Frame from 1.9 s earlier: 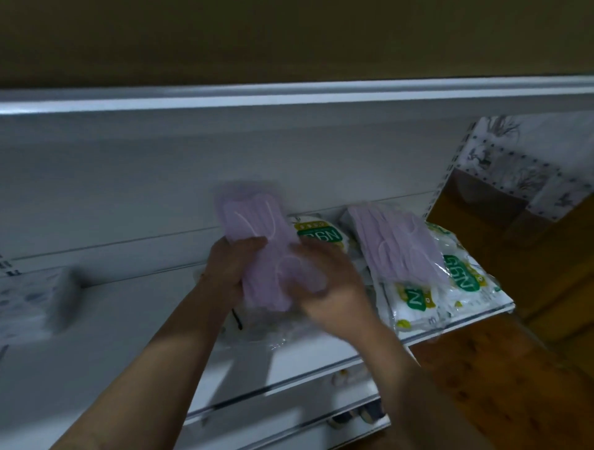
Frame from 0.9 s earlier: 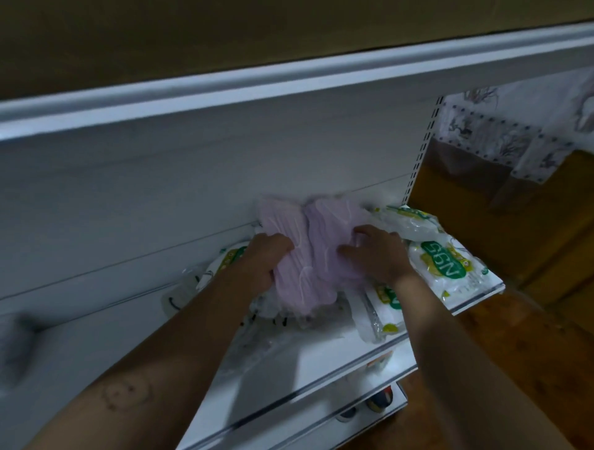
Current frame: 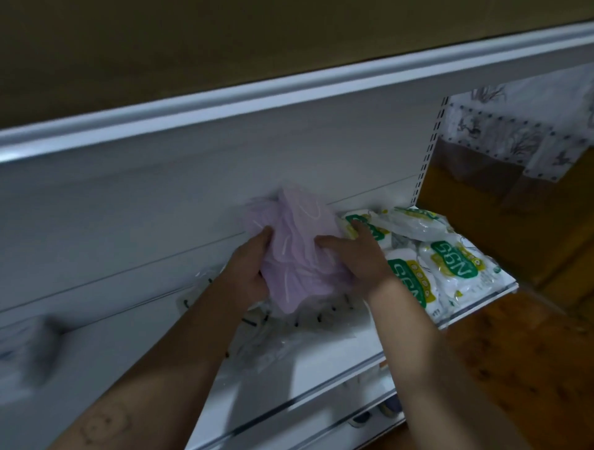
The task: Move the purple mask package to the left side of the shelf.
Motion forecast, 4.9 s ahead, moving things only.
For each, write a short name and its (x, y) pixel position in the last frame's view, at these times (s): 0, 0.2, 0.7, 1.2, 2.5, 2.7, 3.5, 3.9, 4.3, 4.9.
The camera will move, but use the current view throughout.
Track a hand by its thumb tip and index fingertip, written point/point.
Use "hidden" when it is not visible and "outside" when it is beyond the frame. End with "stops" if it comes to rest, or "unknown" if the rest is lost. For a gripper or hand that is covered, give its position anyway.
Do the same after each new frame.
purple mask package bundle: (295, 252) (283, 251) (199, 292) (25, 347) outside outside outside outside outside outside
left hand: (274, 226)/(295, 229) (250, 228)/(275, 228) (149, 276)/(182, 272) (35, 380)/(17, 347) outside outside outside outside outside outside
right hand: (309, 238)/(344, 223) (307, 238)/(297, 238) (213, 287)/(207, 266) (38, 383)/(61, 314) outside outside outside outside outside outside/(15, 361)

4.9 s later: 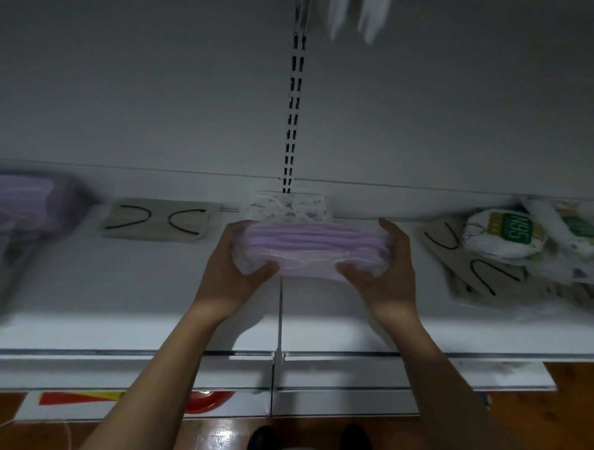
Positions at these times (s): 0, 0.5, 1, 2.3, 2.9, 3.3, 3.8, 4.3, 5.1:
purple mask package bundle: (312, 249) (309, 262) (306, 265) (268, 272) (175, 282) (64, 234) outside (10, 186) outside
left hand: (274, 265)/(256, 228) (291, 259)/(258, 241) (253, 237)/(243, 240) (184, 216)/(202, 258) (137, 294)/(60, 283) outside outside outside outside
right hand: (338, 267)/(376, 226) (327, 275)/(364, 238) (348, 241)/(354, 253) (313, 211)/(317, 245) (222, 197)/(230, 229) (111, 226)/(137, 196) outside (18, 189)/(53, 187) (12, 174)/(22, 182)

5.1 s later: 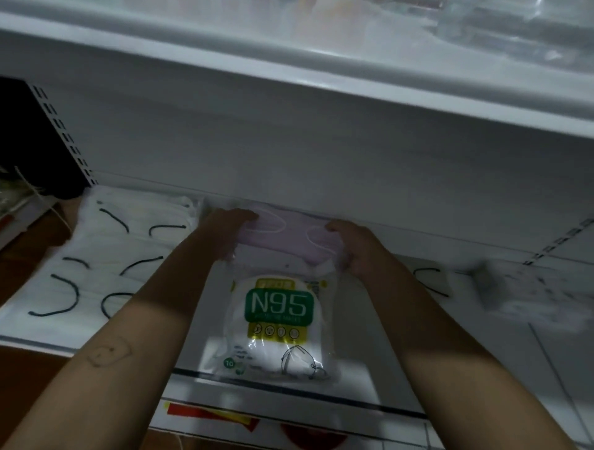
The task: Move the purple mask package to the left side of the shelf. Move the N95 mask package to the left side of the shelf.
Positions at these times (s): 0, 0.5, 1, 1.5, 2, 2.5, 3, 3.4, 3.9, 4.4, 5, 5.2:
purple mask package bundle: (288, 234) (305, 237) (305, 237) (305, 237) (305, 237) (305, 237) (305, 237) (305, 237) (305, 237) hidden hidden hidden
left hand: (259, 217)/(255, 221) (302, 222)/(283, 193) outside outside outside outside outside outside outside outside outside outside
right hand: (323, 228)/(325, 235) (386, 249)/(410, 217) outside outside outside outside outside outside outside outside outside outside

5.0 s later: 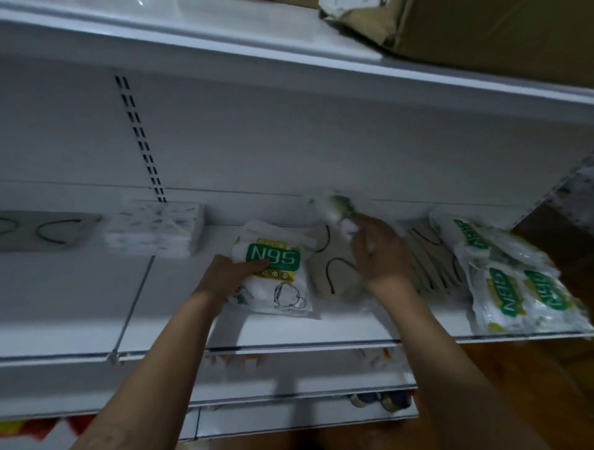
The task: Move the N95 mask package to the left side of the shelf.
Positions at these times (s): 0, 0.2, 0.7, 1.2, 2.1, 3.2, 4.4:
N95 mask package: (342, 213) (267, 255) (262, 261) (299, 208) (415, 250) (439, 243) (429, 264)
N95 mask package: (501, 295) (501, 295) (501, 295) (501, 295) (494, 290) outside (540, 310)
left hand: (270, 260)/(255, 272) (219, 233)/(252, 263) (253, 259)/(257, 259) (288, 206)/(286, 192) (421, 246)/(392, 236) (445, 241)/(419, 232) (447, 261)/(387, 251)
right hand: (360, 229)/(353, 221) (303, 283)/(287, 273) (304, 270)/(312, 254) (414, 268)/(421, 258) (483, 300)/(512, 302) outside (548, 313)/(549, 314)

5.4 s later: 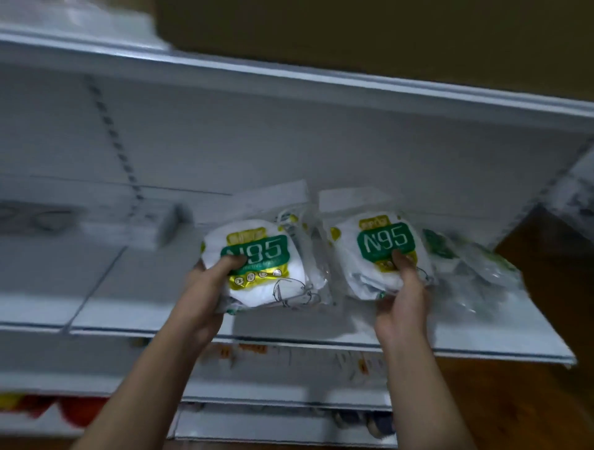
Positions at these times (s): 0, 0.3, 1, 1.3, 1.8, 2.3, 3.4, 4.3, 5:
N95 mask package: (257, 257) (71, 277) outside outside outside outside outside outside outside
N95 mask package: (381, 246) (190, 236) outside outside outside outside outside outside outside
left hand: (247, 262)/(244, 250) (29, 290)/(52, 275) outside outside outside outside outside outside outside
right hand: (391, 247)/(398, 253) (188, 246)/(229, 242) outside/(9, 302) outside/(40, 263) outside/(26, 264) outside/(18, 254) outside/(2, 255) outside/(12, 256) outside

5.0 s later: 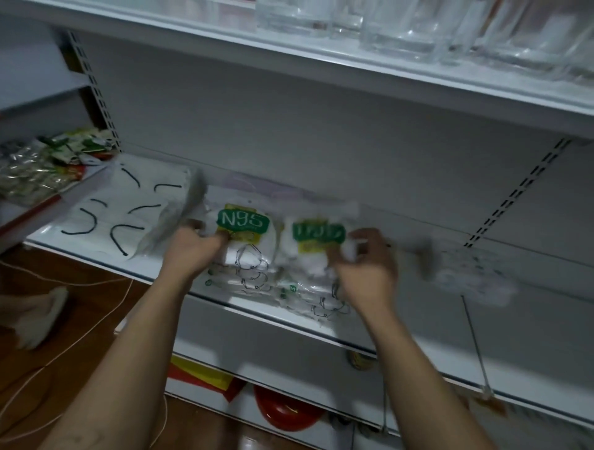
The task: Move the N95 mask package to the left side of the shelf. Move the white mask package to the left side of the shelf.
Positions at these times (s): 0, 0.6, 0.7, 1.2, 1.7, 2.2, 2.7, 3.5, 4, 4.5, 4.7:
left hand: (233, 228)/(205, 222) (238, 230)/(222, 232) (237, 229)/(223, 233) (252, 215)/(232, 197) (560, 352)/(536, 319) outside outside outside outside outside outside
right hand: (332, 242)/(351, 235) (325, 247)/(319, 262) (326, 250)/(319, 263) (350, 247)/(374, 238) outside outside outside outside outside outside outside

